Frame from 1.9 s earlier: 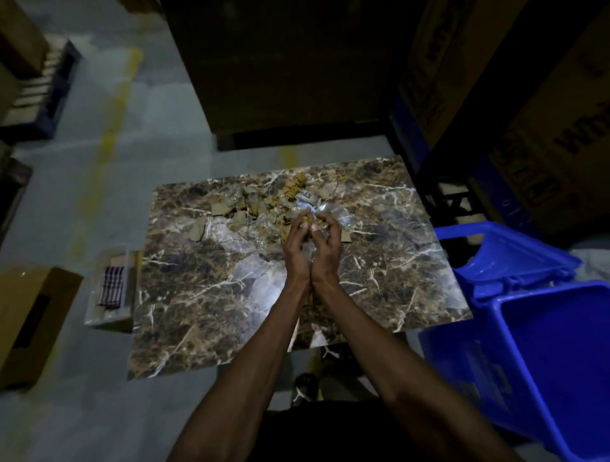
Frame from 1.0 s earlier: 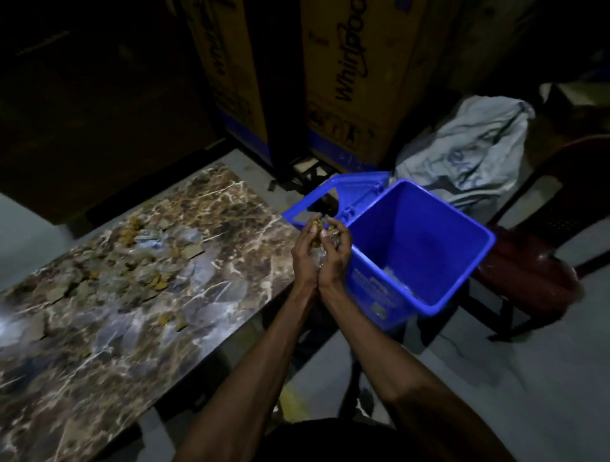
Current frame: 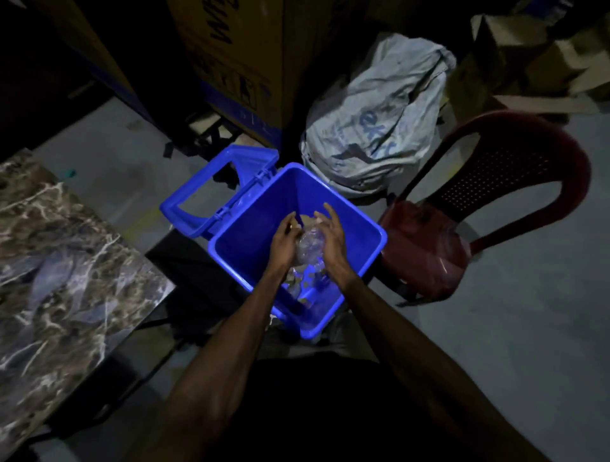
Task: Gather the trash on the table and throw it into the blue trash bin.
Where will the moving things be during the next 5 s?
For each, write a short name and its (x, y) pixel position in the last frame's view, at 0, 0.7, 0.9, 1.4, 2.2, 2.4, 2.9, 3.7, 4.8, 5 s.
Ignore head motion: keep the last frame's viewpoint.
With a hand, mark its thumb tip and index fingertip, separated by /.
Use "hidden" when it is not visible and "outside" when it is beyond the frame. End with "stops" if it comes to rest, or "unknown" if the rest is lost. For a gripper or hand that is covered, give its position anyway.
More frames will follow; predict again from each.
bunch of cardboard and plastic scraps: (309, 246) (303, 277) stops
left hand: (299, 232)/(298, 218) (304, 280)/(291, 274) (304, 297)/(289, 290) (260, 401)/(237, 395) outside outside outside outside outside outside
right hand: (315, 223)/(322, 210) (323, 265)/(316, 254) (316, 288)/(304, 274) (287, 387)/(266, 369) outside outside outside outside outside outside

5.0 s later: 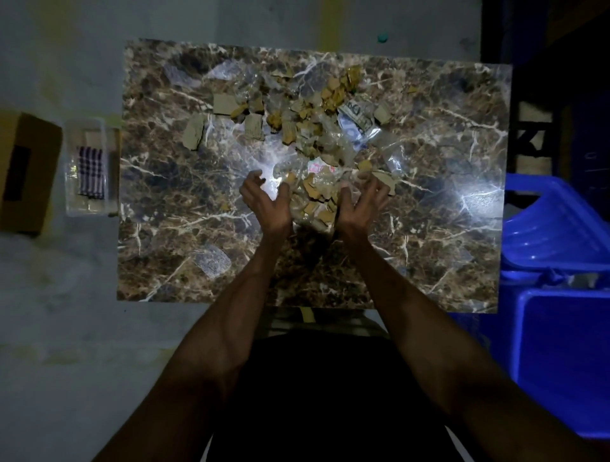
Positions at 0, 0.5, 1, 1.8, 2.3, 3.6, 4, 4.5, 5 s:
bunch of cardboard and clear plastic scraps: (316, 198) (309, 199) (312, 191) (340, 198) (365, 191) outside outside (528, 353) (528, 353)
left hand: (288, 183)/(266, 180) (298, 190)/(300, 186) (299, 184)/(304, 196) (325, 209)/(334, 200) (357, 210)/(363, 196) outside outside outside/(607, 350) (603, 371)/(607, 368)
right hand: (343, 185)/(358, 180) (319, 182)/(316, 184) (332, 177)/(329, 173) (366, 225)/(364, 204) (397, 206)/(376, 189) outside outside outside outside

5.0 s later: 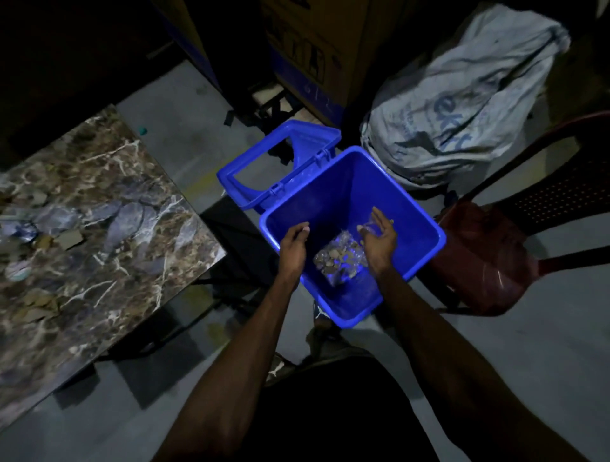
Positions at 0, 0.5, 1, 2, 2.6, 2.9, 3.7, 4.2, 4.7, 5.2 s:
left hand: (306, 231)/(309, 226) (228, 268)/(231, 259) (97, 343)/(90, 336) (15, 344)/(9, 341) outside outside outside outside outside outside
right hand: (355, 232)/(368, 214) (265, 266)/(270, 240) (113, 330)/(94, 313) (24, 317)/(23, 300) (48, 308)/(42, 296) (33, 313)/(27, 300) outside outside outside/(3, 270) outside

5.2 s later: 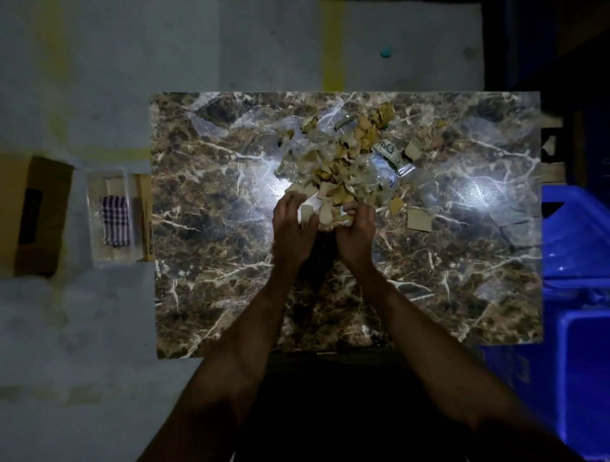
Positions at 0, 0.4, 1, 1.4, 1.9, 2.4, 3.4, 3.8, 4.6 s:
bunch of cardboard bits and crumpled plastic: (326, 183) (330, 185) (343, 189) (352, 199) (393, 212) (436, 243) outside outside outside
left hand: (313, 212)/(304, 198) (299, 175)/(277, 156) (337, 190)/(333, 182) (345, 195)/(346, 190) (382, 213)/(370, 191) (433, 242)/(426, 226) outside outside outside
right hand: (345, 226)/(347, 213) (362, 193)/(377, 182) (351, 184)/(357, 174) (362, 185)/(369, 171) (408, 206)/(402, 192) (454, 235)/(441, 222) outside outside outside

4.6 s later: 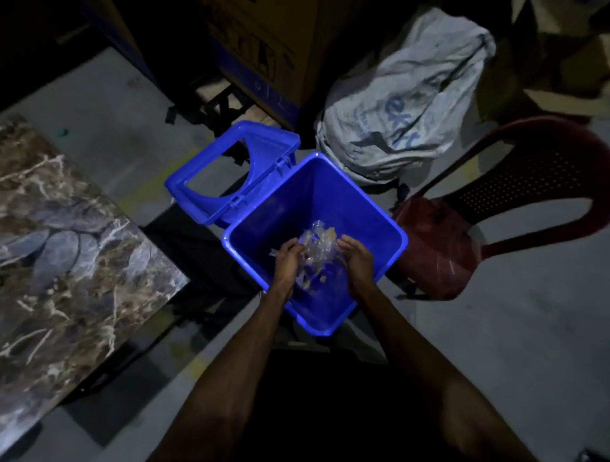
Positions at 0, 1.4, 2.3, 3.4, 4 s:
bunch of cardboard bits and crumpled plastic: (319, 248) (324, 352) hidden hidden hidden
left hand: (304, 248)/(302, 242) (224, 396)/(215, 391) (34, 461)/(19, 457) outside outside
right hand: (341, 251)/(340, 241) (241, 379)/(235, 367) (40, 436)/(30, 426) outside outside

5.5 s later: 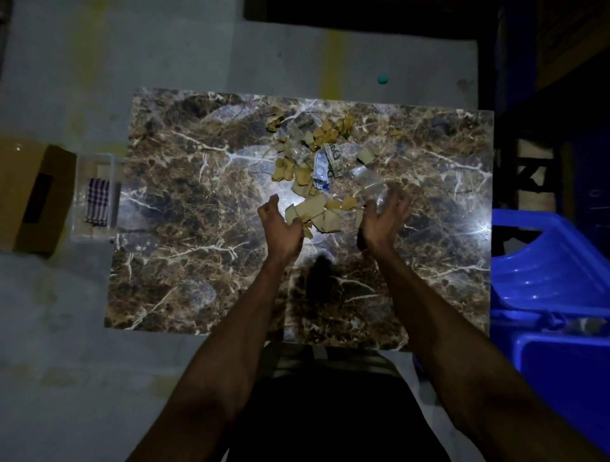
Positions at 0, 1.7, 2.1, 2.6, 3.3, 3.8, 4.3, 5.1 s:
bunch of cardboard pieces and clear wrappers: (326, 213) hidden (361, 221) (452, 264) (563, 381) (502, 387) (502, 387) hidden

